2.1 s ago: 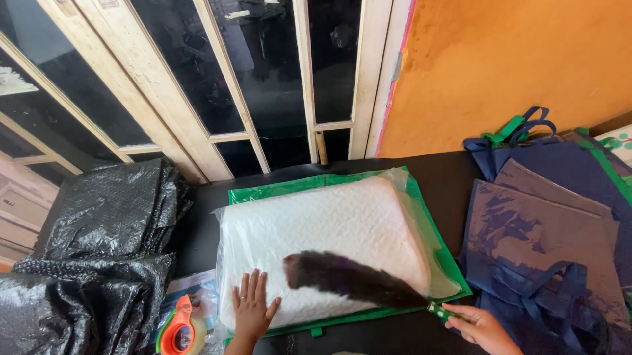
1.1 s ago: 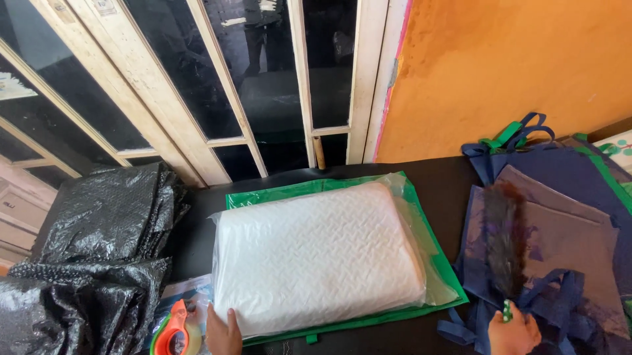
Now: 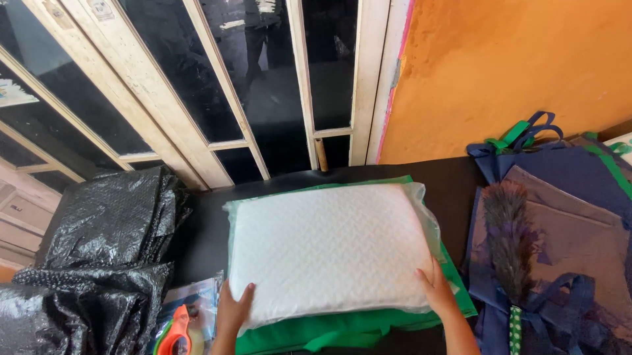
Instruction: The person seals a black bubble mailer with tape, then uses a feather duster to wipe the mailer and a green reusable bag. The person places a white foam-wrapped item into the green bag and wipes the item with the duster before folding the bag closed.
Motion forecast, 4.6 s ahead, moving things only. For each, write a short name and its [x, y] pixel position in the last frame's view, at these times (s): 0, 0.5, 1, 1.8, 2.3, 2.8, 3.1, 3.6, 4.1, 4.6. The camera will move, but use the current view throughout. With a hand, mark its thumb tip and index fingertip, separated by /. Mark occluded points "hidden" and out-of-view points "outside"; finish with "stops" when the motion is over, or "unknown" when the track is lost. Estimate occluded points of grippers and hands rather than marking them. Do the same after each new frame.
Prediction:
dark feather duster with green handle: [511, 258] [507, 259] [298, 297] [315, 226] [315, 248] [342, 253] [341, 247] [352, 241] [378, 245] [403, 253]
left hand: [251, 285]/[232, 279] [243, 285]/[234, 287] [242, 305]/[241, 307] [242, 289]/[235, 288] [249, 285]/[232, 276] [287, 284]/[276, 261] [287, 284]/[277, 262] [284, 285]/[275, 264] [283, 288]/[275, 264] [281, 289]/[275, 267]
right hand: [417, 269]/[430, 254] [498, 326]/[511, 325] [374, 307]/[365, 281] [358, 280]/[355, 262] [384, 283]/[378, 275] [414, 300]/[412, 287] [403, 302]/[401, 283] [397, 303]/[398, 287] [404, 303]/[409, 288] [460, 319]/[457, 306]

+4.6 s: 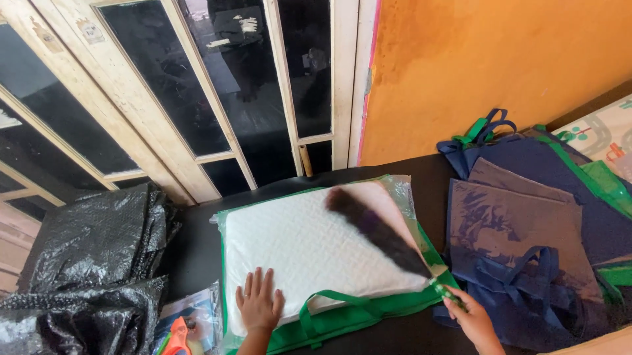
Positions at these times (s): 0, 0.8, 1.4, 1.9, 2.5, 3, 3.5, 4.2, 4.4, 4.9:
dark feather duster with green handle: [390, 241] [416, 218] [484, 216] [478, 224] stops
white foam pillow in clear plastic wrap: [324, 251] [324, 251] [324, 251] [323, 251] [336, 236] [332, 234] [357, 270] [363, 273] [362, 276] [428, 352]
left hand: [278, 290]/[270, 269] [276, 291]/[270, 271] [256, 293]/[239, 279] [230, 314]/[230, 315] [218, 273]/[202, 260] [267, 279]/[231, 283] [287, 323]/[259, 333] outside/[267, 317] outside/[265, 315] outside/[294, 326]
right hand: [447, 297]/[443, 286] [462, 276]/[460, 265] [504, 279]/[517, 274] [423, 266]/[420, 261] [453, 231]/[455, 203] [411, 246]/[419, 243] [452, 289]/[460, 295] [338, 310]/[334, 300] [358, 311]/[353, 301] outside

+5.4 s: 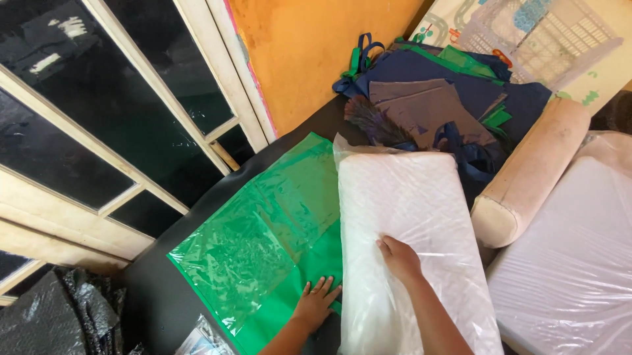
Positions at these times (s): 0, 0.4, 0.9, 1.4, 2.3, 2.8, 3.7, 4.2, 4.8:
white foam pillow in clear plastic wrap: [410, 251] [411, 233] [394, 251] [383, 254] [383, 246] [386, 251] [378, 238] [380, 221] [372, 213]
green reusable bag with clear panel: [275, 242] [267, 223] [275, 206] [265, 196] [283, 204] [293, 200] [287, 203] [295, 198] [287, 193]
left hand: [329, 310]/[340, 287] [318, 263]/[327, 248] [265, 189]/[280, 179] [257, 185]/[273, 173] [294, 230]/[290, 223] [275, 260]/[268, 251] [304, 287]/[296, 287] [305, 301]/[302, 291] [305, 313]/[301, 296]
right hand: [381, 242]/[387, 255] [428, 267]/[445, 284] [371, 278]/[388, 288] [343, 281]/[354, 289] [339, 278]/[347, 286] [342, 274]/[345, 277] [319, 324]/[317, 278] [325, 296]/[322, 292] [323, 297]/[317, 291]

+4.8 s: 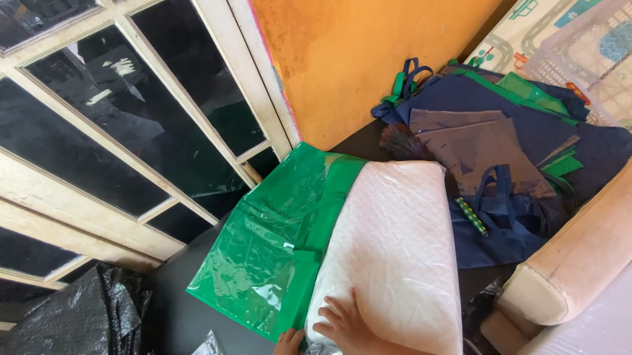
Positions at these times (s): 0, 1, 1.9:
white foam pillow in clear plastic wrap: [387, 256] [379, 250] [368, 250]
left hand: [309, 343]/[308, 324] [306, 333]/[300, 331] [301, 324]/[293, 325]
right hand: [321, 339]/[316, 330] [331, 318]/[314, 306] [374, 284]/[382, 267]

